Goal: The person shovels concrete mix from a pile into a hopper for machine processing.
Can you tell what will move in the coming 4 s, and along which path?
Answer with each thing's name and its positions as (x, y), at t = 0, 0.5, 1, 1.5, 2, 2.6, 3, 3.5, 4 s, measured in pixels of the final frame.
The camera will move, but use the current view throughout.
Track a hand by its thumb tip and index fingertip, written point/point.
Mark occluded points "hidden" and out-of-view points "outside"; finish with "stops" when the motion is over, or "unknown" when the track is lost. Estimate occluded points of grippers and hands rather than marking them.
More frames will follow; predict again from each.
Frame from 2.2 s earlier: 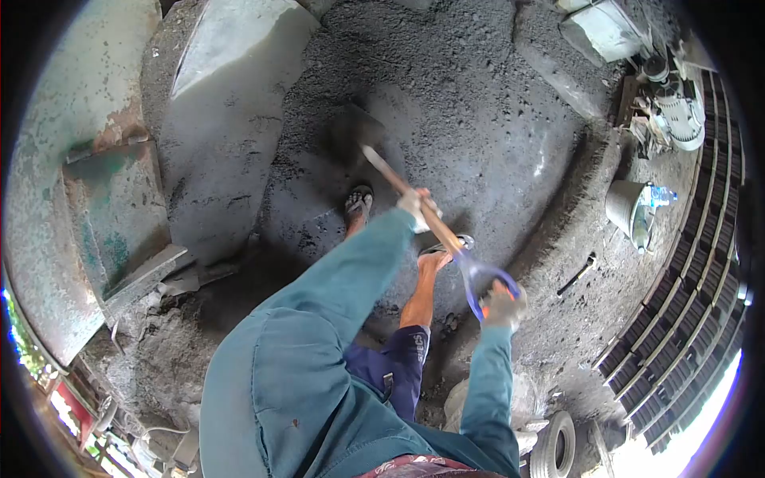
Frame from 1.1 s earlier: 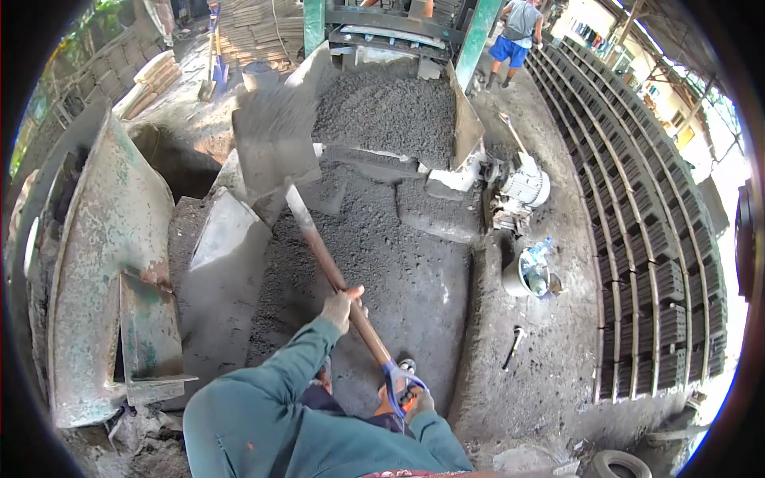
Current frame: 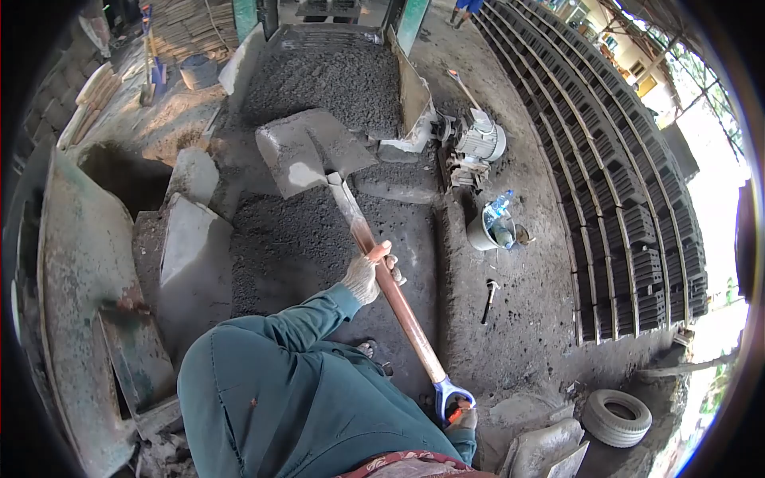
shovel with wooden shaft and blue-orange handle: (372, 251) (338, 169) (333, 95) (421, 225) (366, 109) (381, 125) (398, 164) (290, 302) (227, 287)
left hand: (388, 247)/(384, 256) (353, 154)/(347, 156) (341, 73)/(334, 78) (440, 212)/(434, 216) (373, 85)/(371, 89) (382, 105)/(379, 111) (392, 156)/(400, 159) (279, 304)/(280, 306) (235, 281)/(239, 281)
right hand: (458, 401)/(458, 400) (439, 354)/(434, 362) (412, 239)/(413, 236) (493, 408)/(493, 400) (410, 241)/(417, 242) (529, 302)/(522, 292) (606, 306)/(609, 303) (334, 254)/(338, 243) (227, 245)/(233, 240)

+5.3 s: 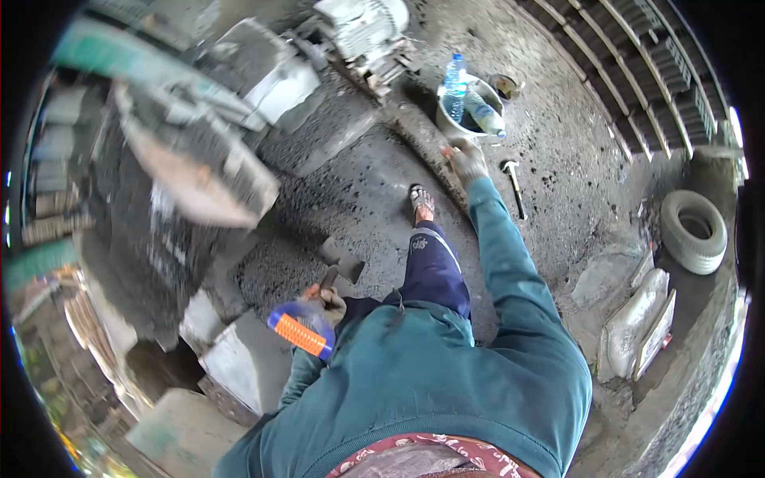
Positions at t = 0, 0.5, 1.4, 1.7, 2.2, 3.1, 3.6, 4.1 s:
shovel with wooden shaft and blue-orange handle: (323, 290) (360, 231) (365, 261) (358, 317) (379, 422) (403, 415) (402, 400) (407, 400)
clear plastic water bottle with blue label and cap: (454, 86) (455, 77) (470, 86) (397, 195) (301, 271) (307, 222) (319, 218) (269, 288)
left hand: (315, 288)/(327, 287) (354, 241)/(365, 243) (370, 262)/(377, 265) (357, 318)/(365, 316) (377, 424)/(373, 417) (402, 412)/(407, 410) (400, 396)/(406, 393) (406, 397)/(412, 393)
right hand: (442, 152)/(450, 148) (450, 84)/(469, 80) (479, 86)/(476, 78) (398, 177)/(388, 183) (285, 289)/(286, 265) (302, 243)/(292, 212) (313, 240)/(299, 212) (267, 303)/(248, 288)

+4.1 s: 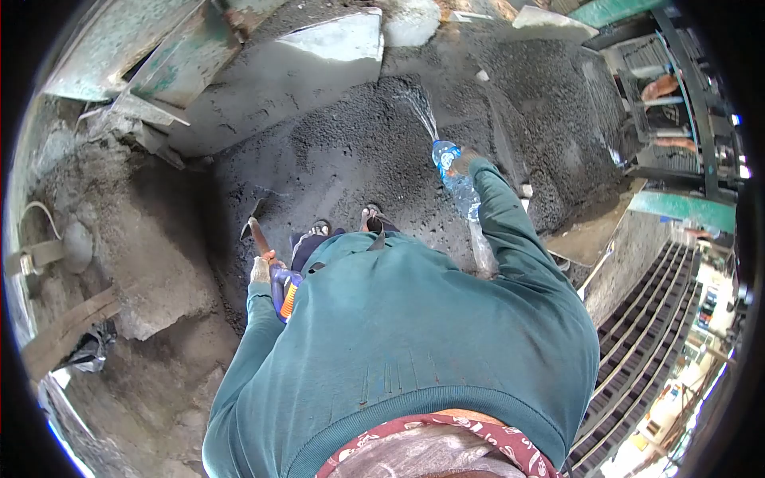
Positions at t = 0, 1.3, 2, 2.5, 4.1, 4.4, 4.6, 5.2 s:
shovel with wooden shaft and blue-orange handle: (267, 252) (259, 246) (247, 244) (239, 238) (259, 224) (271, 220) (319, 229) (337, 223)
clear plastic water bottle with blue label and cap: (455, 177) (426, 172) (456, 201) (460, 204) (472, 284) (473, 328) (492, 344) (495, 341)
left hand: (272, 252)/(276, 260) (267, 246)/(268, 253) (246, 239)/(246, 238) (239, 231)/(240, 229) (264, 212)/(269, 222) (289, 215)/(287, 230) (318, 217)/(319, 228) (339, 218)/(338, 224)
right hand: (451, 174)/(464, 157) (422, 170)/(429, 156) (446, 191)/(458, 184) (436, 185)/(450, 178) (478, 285)/(492, 289) (481, 331)/(489, 338) (497, 349)/(501, 356) (447, 308)/(448, 305)

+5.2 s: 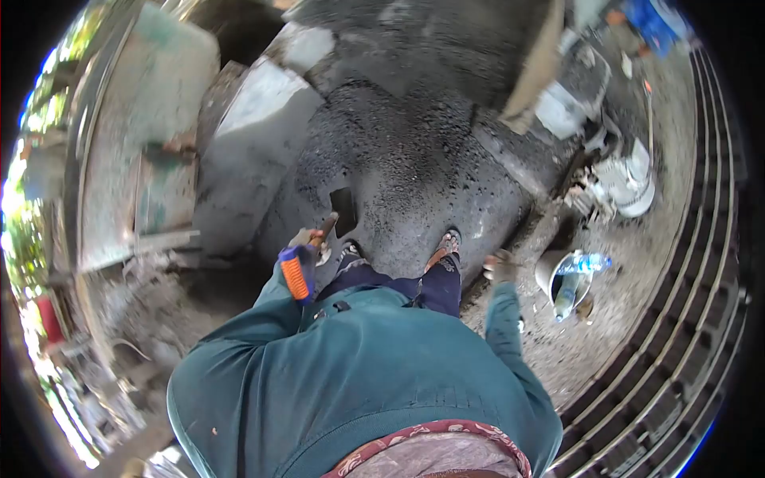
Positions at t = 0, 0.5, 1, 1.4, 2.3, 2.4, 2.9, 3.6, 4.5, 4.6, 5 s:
shovel with wooden shaft and blue-orange handle: (319, 235) (294, 224) (377, 204) (390, 173) (335, 153) (338, 130) (422, 258) (427, 189) (361, 192) (355, 204) (358, 134)
left hand: (317, 230)/(321, 236) (313, 206)/(318, 208) (396, 210)/(397, 212) (401, 171)/(404, 174) (369, 176)/(366, 183) (373, 149)/(370, 159) (438, 274)/(435, 282) (442, 193)/(443, 196) (383, 206)/(382, 208) (381, 220)/(380, 222) (394, 170)/(391, 175)
right hand: (493, 255)/(495, 251) (291, 278)/(293, 244) (475, 307)/(481, 305) (459, 242)/(463, 245) (428, 292)/(425, 290) (431, 275)/(427, 278) (469, 360)/(471, 366) (481, 278)/(481, 282) (440, 297)/(445, 298) (438, 320)/(441, 322) (450, 284)/(447, 286)

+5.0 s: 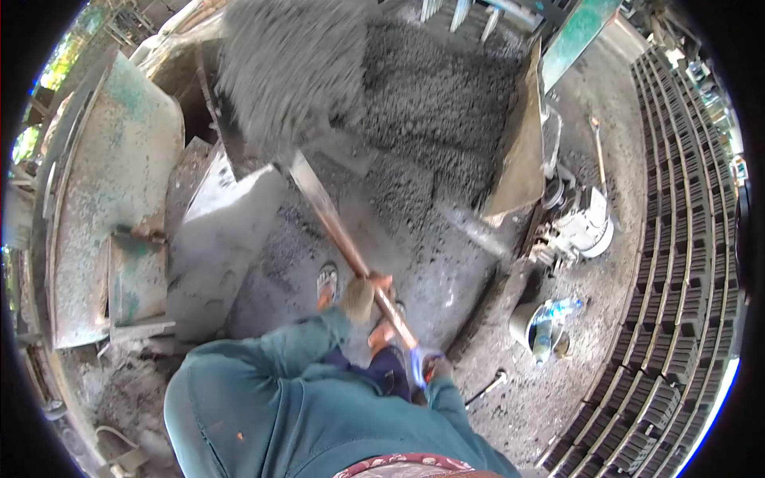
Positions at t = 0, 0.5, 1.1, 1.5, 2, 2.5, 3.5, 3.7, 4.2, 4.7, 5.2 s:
shovel with wooden shaft and blue-orange handle: (337, 233) (392, 281) (360, 198) (348, 287) (346, 273) (372, 252) (331, 255) (348, 293) (342, 276) (310, 294) (341, 291)
left hand: (386, 279)/(383, 284) (411, 291)/(410, 292) (368, 195)/(368, 196) (373, 287)/(373, 289) (385, 286)/(385, 290) (386, 251)/(385, 252) (369, 286)/(369, 290) (373, 301)/(376, 307) (352, 273)/(353, 275) (336, 303)/(335, 304) (366, 304)/(368, 311)
right hand: (435, 359)/(433, 362) (459, 358)/(463, 360) (430, 238)/(436, 234) (463, 365)/(452, 363) (455, 370)/(454, 371) (445, 301)/(453, 301) (428, 365)/(427, 365) (446, 381)/(446, 382) (412, 331)/(420, 329) (397, 380)/(401, 377) (437, 386)/(435, 385)

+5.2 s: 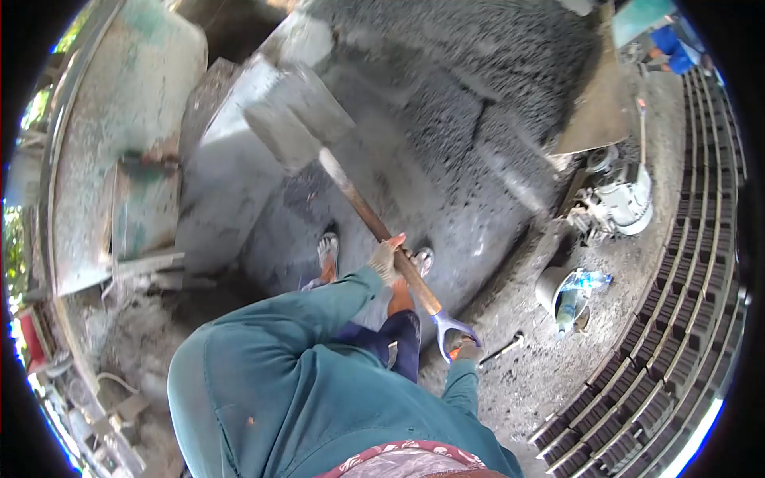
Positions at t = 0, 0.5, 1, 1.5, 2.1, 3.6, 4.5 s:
shovel with wooden shaft and blue-orange handle: (373, 222) (362, 256) (336, 232) (361, 271) (405, 267) (351, 284) (414, 104)
left hand: (404, 238)/(405, 246) (375, 257)/(377, 259) (356, 235)/(355, 239) (378, 299)/(375, 302) (394, 292)/(387, 306) (358, 301)/(353, 299) (504, 67)/(488, 84)
right hand: (461, 340)/(459, 339) (419, 324)/(423, 326) (417, 316)/(422, 313) (361, 401)/(363, 402) (376, 333)/(377, 332) (304, 388)/(304, 388) (300, 404)/(305, 414)

